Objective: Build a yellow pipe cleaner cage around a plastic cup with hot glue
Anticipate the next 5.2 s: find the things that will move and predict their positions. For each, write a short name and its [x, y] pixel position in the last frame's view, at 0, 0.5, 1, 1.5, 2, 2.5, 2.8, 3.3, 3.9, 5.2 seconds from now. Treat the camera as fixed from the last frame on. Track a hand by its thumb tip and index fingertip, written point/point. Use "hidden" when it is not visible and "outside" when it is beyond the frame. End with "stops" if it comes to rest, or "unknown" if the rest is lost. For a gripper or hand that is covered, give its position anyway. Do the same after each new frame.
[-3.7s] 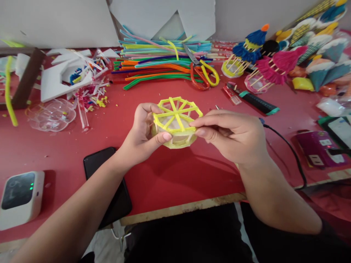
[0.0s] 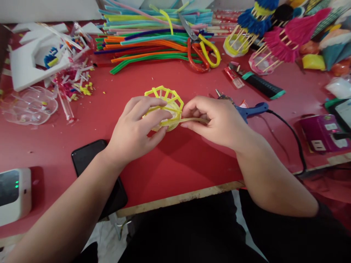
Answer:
pale yellow pipe cleaner: [191, 120] [194, 121] [191, 122] [179, 125] [179, 126] [179, 123] [178, 122] [178, 121] [177, 120] [187, 126]
left hand: [164, 126]/[170, 121] [168, 131]/[172, 121] [168, 130]/[172, 121] [170, 131]/[172, 120] [170, 132]/[173, 120] [168, 130]/[173, 122] [168, 131]/[172, 123] [154, 108]/[155, 107] [133, 93]/[124, 100] [163, 127]/[165, 124]
right hand: [181, 125]/[180, 122] [183, 123]/[181, 126] [182, 124]/[181, 126] [182, 127]/[182, 130] [184, 127]/[182, 130] [183, 125]/[181, 128] [182, 124]/[177, 121] [181, 123]/[175, 122] stops

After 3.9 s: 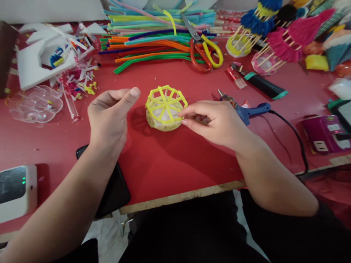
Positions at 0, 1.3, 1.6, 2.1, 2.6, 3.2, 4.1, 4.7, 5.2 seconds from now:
pale yellow pipe cleaner: [180, 119] [190, 125] [190, 125] [191, 125] [181, 123] [205, 120] [211, 121] [207, 122] [208, 122]
left hand: [137, 92]/[127, 99] [166, 126]/[168, 123] [169, 127]/[170, 120] [168, 126]/[171, 121] [168, 125]/[168, 123] [167, 130]/[169, 125] [168, 128]/[166, 126] [171, 127]/[171, 124] [169, 126]/[170, 123]
right hand: [183, 122]/[176, 120] [178, 127]/[177, 122] [180, 126]/[178, 128] [178, 124]/[177, 126] [181, 124]/[180, 125] [184, 120]/[175, 114] [183, 122]/[173, 122] [179, 124]/[171, 125] [179, 124]/[171, 125]

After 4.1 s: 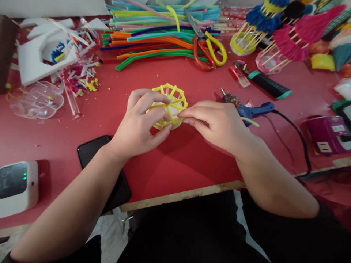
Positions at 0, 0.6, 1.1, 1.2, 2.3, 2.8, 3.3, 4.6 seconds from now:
yellow pipe cleaner cage with plastic base: [168, 107] [169, 107] [168, 106] [168, 106] [168, 110] [169, 111] [169, 102] [176, 105]
pale yellow pipe cleaner: [214, 120] [210, 121] [211, 121] [211, 121] [185, 118] [182, 121] [186, 117] [201, 114]
left hand: [170, 126]/[167, 124] [172, 125]/[173, 122] [170, 124]/[172, 121] [170, 124]/[170, 121] [174, 129]/[164, 127] [176, 134]/[171, 116] [173, 127]/[153, 77] [177, 149]/[161, 75]
right hand: [185, 120]/[175, 120] [181, 122]/[173, 123] [181, 122]/[173, 123] [181, 123]/[174, 122] [184, 116]/[185, 118] [187, 117]/[178, 120] [190, 115]/[180, 120] [209, 106]/[196, 120]

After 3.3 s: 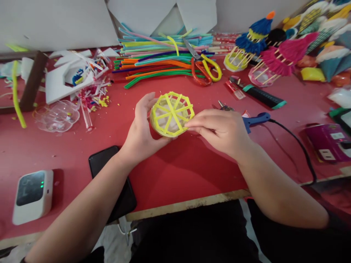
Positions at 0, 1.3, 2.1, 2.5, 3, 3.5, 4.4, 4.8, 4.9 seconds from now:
yellow pipe cleaner cage with plastic base: [172, 115] [179, 118] [176, 122] [175, 122] [178, 123] [183, 118] [181, 124] stops
pale yellow pipe cleaner: [188, 129] [201, 126] [196, 131] [196, 131] [203, 123] [202, 120] [198, 123] stops
left hand: [176, 137]/[158, 96] [181, 158]/[165, 95] [182, 156]/[169, 96] [181, 153]/[170, 98] [178, 152]/[168, 106] [180, 148]/[179, 137] [175, 144]/[179, 139] stops
right hand: [192, 126]/[183, 131] [208, 119]/[196, 131] [204, 122]/[193, 133] [205, 121]/[192, 132] [207, 118]/[196, 126] [207, 115]/[197, 123] [200, 116]/[192, 122] stops

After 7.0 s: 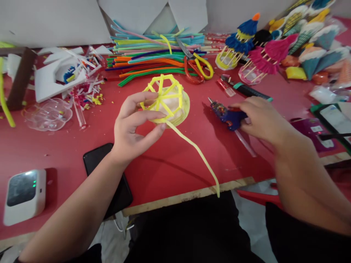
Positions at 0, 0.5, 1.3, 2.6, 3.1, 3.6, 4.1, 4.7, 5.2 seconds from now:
pale yellow pipe cleaner: [199, 150] [194, 142] [196, 143] [198, 142] [197, 141] [198, 141] [196, 140] stops
blue hot glue gun: [230, 117] [220, 133] [213, 131] [213, 130] [213, 130] [215, 129] [217, 128] [219, 125] [221, 122]
left hand: [165, 127]/[168, 121] [160, 123]/[161, 116] [163, 126]/[166, 119] [163, 129]/[163, 117] stops
right hand: [232, 115]/[226, 109] [209, 135]/[198, 127] [206, 131]/[198, 128] [202, 130]/[203, 130] [203, 130]/[203, 130] [204, 128]/[206, 130] [203, 129]/[209, 128] [207, 128]/[212, 127] [211, 127]/[215, 125]

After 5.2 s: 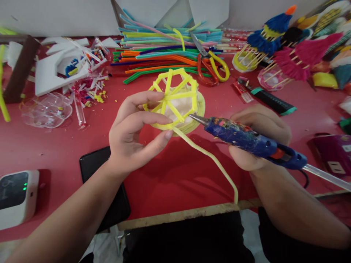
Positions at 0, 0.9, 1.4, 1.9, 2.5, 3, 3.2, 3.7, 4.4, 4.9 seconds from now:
yellow pipe cleaner cage with plastic base: [175, 101] [175, 100] [168, 98] [171, 103] [176, 111] [176, 113] [180, 118] [183, 120] [177, 113] [182, 115]
pale yellow pipe cleaner: [212, 156] [213, 156] [211, 144] [214, 149] [213, 134] [210, 130] [211, 131] [210, 130] [207, 135] [209, 136]
blue hot glue gun: [250, 140] [258, 137] [240, 109] [226, 117] stops
left hand: [171, 134]/[173, 126] [173, 133]/[174, 127] [166, 124]/[166, 119] [168, 127]/[172, 122] [174, 135]/[177, 130] [174, 137]/[178, 131] [176, 140]/[179, 135] [177, 142]/[182, 138] [174, 136]/[179, 131] [177, 141]/[180, 136]
right hand: [229, 140]/[233, 138] [236, 135]/[239, 136] [233, 120]/[231, 112] [243, 111]/[235, 101] [211, 131]/[209, 136] [214, 130]/[205, 133] [212, 130]/[208, 134] [212, 129]/[207, 134] [212, 135]/[205, 140] [212, 134]/[210, 139]

